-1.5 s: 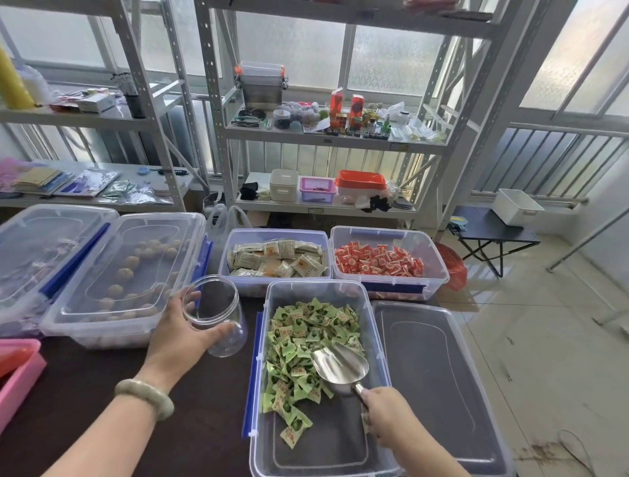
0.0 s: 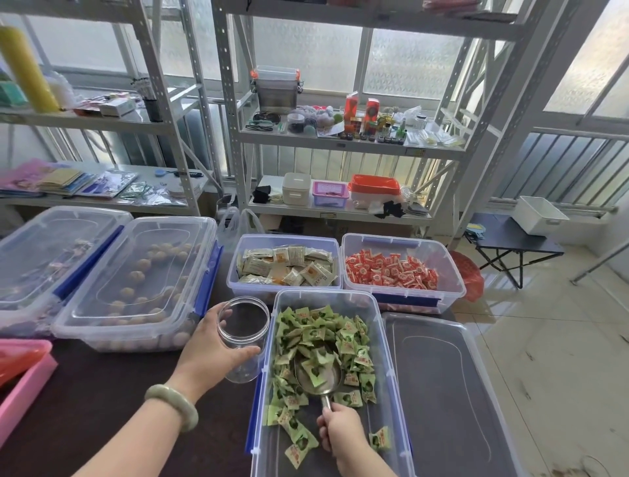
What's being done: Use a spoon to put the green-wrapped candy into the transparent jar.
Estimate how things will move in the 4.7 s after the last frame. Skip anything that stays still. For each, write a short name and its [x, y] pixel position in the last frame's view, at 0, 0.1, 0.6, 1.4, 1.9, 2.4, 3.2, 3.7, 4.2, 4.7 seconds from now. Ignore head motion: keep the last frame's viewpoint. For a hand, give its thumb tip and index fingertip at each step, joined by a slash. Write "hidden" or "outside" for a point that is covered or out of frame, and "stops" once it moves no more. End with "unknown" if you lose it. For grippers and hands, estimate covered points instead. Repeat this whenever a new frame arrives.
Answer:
transparent jar: [243, 337] [242, 338] [243, 319] [261, 333] [261, 332] [251, 334] [249, 336] [246, 335] [248, 335] [253, 333]
metal scoop: [319, 377] [321, 378] [338, 369] [313, 301] [308, 298] [352, 365] [336, 378] [326, 369] [327, 363] [341, 339]
scoopful of green-wrapped candies: [316, 362] [318, 366] [329, 355] [297, 309] hidden hidden hidden hidden hidden hidden
left hand: [258, 351]/[227, 303] [258, 350]/[227, 302] [260, 335]/[229, 283] [278, 350]/[257, 289] [276, 352]/[255, 291] [268, 349]/[241, 293] [264, 352]/[238, 295] [262, 354]/[237, 297] [264, 355]/[239, 296] [268, 352]/[246, 295]
right hand: [327, 415]/[317, 414] [328, 415]/[319, 410] [359, 403]/[360, 413] [338, 296]/[360, 309] [334, 285]/[356, 289] [385, 375]/[395, 401] [351, 409]/[350, 426] [331, 390]/[327, 401] [333, 395]/[329, 400] [362, 359]/[357, 372]

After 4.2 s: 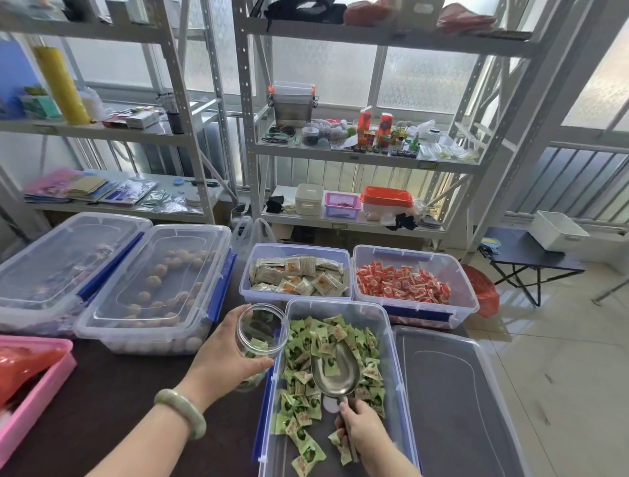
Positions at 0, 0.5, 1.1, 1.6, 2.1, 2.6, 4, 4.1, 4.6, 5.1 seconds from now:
transparent jar: [259, 342] [264, 341] [269, 345] [273, 346] [267, 352] [267, 353] [260, 349] [260, 349] [264, 346] [268, 347]
metal scoop: [336, 374] [351, 350] [324, 323] [318, 317] [354, 341] [352, 420] [326, 386] [330, 386] [346, 366] [343, 336]
scoopful of green-wrapped candies: [329, 349] [336, 339] [312, 327] hidden hidden hidden hidden hidden hidden hidden
scoopful of green-wrapped candies: hidden hidden hidden hidden hidden hidden [318, 362] [322, 364] [337, 356] [330, 333]
left hand: [275, 362]/[252, 303] [278, 360]/[259, 303] [285, 366]/[270, 303] [286, 369]/[281, 310] [281, 374]/[262, 313] [281, 375]/[260, 314] [272, 371]/[253, 310] [273, 370]/[254, 310] [274, 367]/[256, 305] [279, 369]/[262, 306]
right hand: [341, 406]/[337, 412] [371, 371]/[366, 384] [358, 316]/[364, 327] [351, 300]/[366, 305] [390, 342]/[409, 356] [392, 435]/[392, 436] [336, 410]/[334, 424] [341, 410]/[339, 427] [366, 390]/[369, 410] [380, 350]/[381, 364]

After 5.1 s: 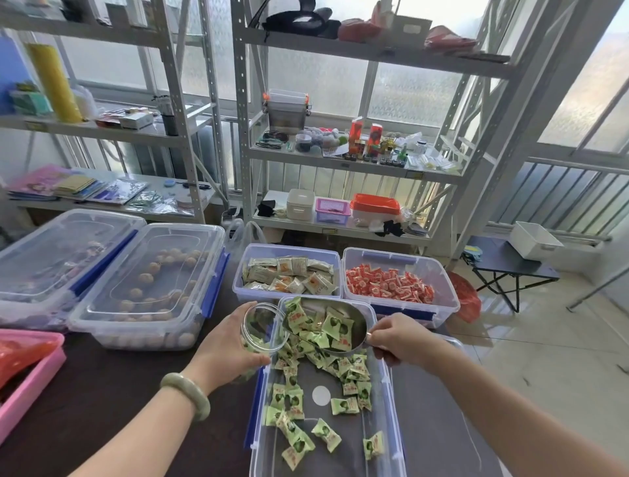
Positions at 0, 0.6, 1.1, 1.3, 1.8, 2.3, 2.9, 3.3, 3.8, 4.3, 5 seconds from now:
transparent jar: [262, 338] [266, 339] [262, 338] [263, 340] [261, 339] [261, 338] [262, 337] [259, 335] [269, 325] [273, 325] [274, 329]
metal scoop: [334, 328] [307, 311] [310, 306] [329, 308] [345, 390] [335, 379] [317, 359] [323, 365] [345, 355] [340, 311] [310, 308]
scoopful of green-wrapped candies: [322, 325] [292, 321] hidden hidden hidden hidden hidden hidden hidden hidden hidden
scoopful of green-wrapped candies: hidden hidden hidden hidden hidden hidden hidden [319, 351] [339, 342] [326, 305] [299, 315]
left hand: [273, 358]/[257, 300] [278, 360]/[267, 301] [276, 359]/[259, 300] [275, 359]/[256, 301] [275, 358]/[255, 302] [273, 359]/[255, 304] [273, 355]/[257, 302] [273, 354]/[255, 300] [282, 345]/[269, 292] [285, 346]/[268, 291] [284, 350]/[276, 296]
right hand: [368, 340]/[369, 353] [336, 296]/[349, 310] [343, 291]/[355, 301] [367, 302]/[378, 314] [383, 419]/[384, 422] [358, 404]/[355, 405] [327, 383]/[323, 389] [332, 392]/[326, 398] [357, 382]/[351, 390] [370, 325]/[366, 334] [349, 294]/[354, 306]

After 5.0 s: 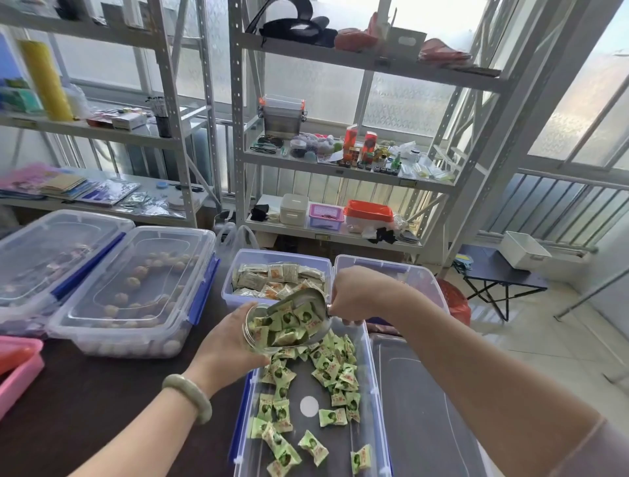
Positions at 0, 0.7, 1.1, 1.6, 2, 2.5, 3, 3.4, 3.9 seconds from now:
transparent jar: [261, 339] [255, 335] [250, 340] [251, 343] [249, 342] stops
metal scoop: [299, 319] [293, 310] [327, 310] [322, 395] [301, 387] [292, 371] [301, 372] [320, 361] [318, 310]
scoopful of green-wrapped candies: hidden hidden hidden hidden hidden [291, 353] [298, 364] [313, 356] [302, 312]
left hand: [271, 361]/[265, 305] [267, 358]/[266, 311] [266, 363]/[254, 310] [265, 363]/[254, 311] [262, 362]/[251, 310] [259, 363]/[252, 309] [258, 363]/[255, 314] [258, 366]/[249, 312] [261, 360]/[250, 306]
right hand: [339, 304]/[343, 317] [330, 294]/[338, 299] [364, 310]/[374, 320] [351, 405]/[355, 408] [326, 406]/[324, 414] [294, 392]/[289, 407] [309, 397]/[305, 415] [336, 388]/[329, 402] [352, 320]/[350, 334]

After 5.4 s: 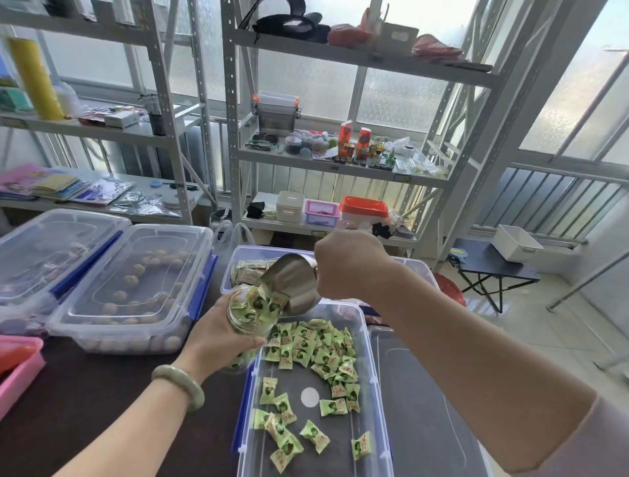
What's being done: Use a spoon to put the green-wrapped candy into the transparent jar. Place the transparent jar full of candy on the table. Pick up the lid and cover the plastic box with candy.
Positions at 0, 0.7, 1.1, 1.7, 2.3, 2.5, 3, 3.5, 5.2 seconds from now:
transparent jar: [249, 325] [247, 319] [252, 315] [233, 328] [198, 357] [192, 358] [190, 359] [181, 360] [181, 360]
metal scoop: [293, 284] [299, 272] [328, 321] [312, 361] [307, 364] stops
clear plastic box lid: [425, 406] [425, 406] [425, 406] [425, 406] [425, 406] [425, 406] [425, 406] [425, 406] [432, 421]
left hand: [267, 343]/[253, 294] [265, 334]/[246, 284] [272, 331]/[250, 279] [250, 344]/[231, 293] [213, 370]/[185, 332] [208, 368]/[174, 335] [207, 371]/[165, 321] [230, 318]/[219, 298] [407, 410]/[382, 404]
right hand: [324, 269]/[333, 268] [343, 270]/[351, 277] [353, 343]/[355, 352] [317, 397]/[316, 395] [314, 402]/[316, 394] [316, 403]/[314, 392] [317, 404]/[312, 398] [333, 384]/[341, 358] [477, 425]/[477, 400]

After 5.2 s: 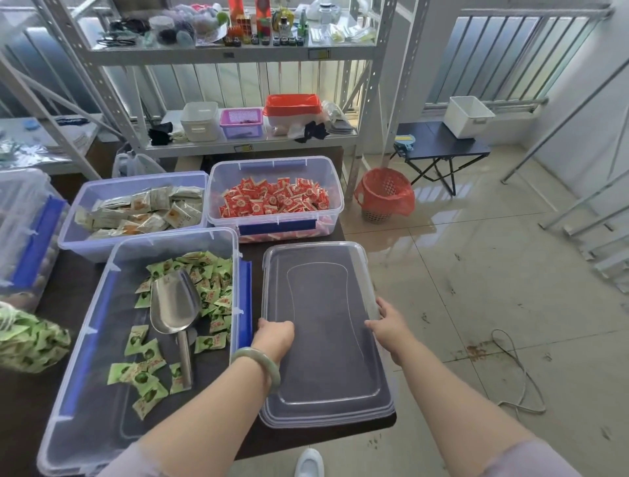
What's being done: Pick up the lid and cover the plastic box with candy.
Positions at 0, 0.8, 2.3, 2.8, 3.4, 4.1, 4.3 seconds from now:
clear plastic box lid: [322, 329] [343, 314] [156, 344] [160, 345] [165, 343] stops
left hand: [288, 328]/[270, 325] [286, 304]/[269, 293] [89, 323]/[86, 330] [92, 328]/[86, 338] [101, 326]/[75, 319] [101, 328]/[90, 320] [103, 329]/[93, 319]
right hand: [368, 324]/[375, 298] [391, 290]/[408, 283] [203, 299]/[224, 310] [205, 301]/[222, 308] [208, 300]/[262, 292] [207, 298]/[248, 297] [211, 301]/[243, 295]

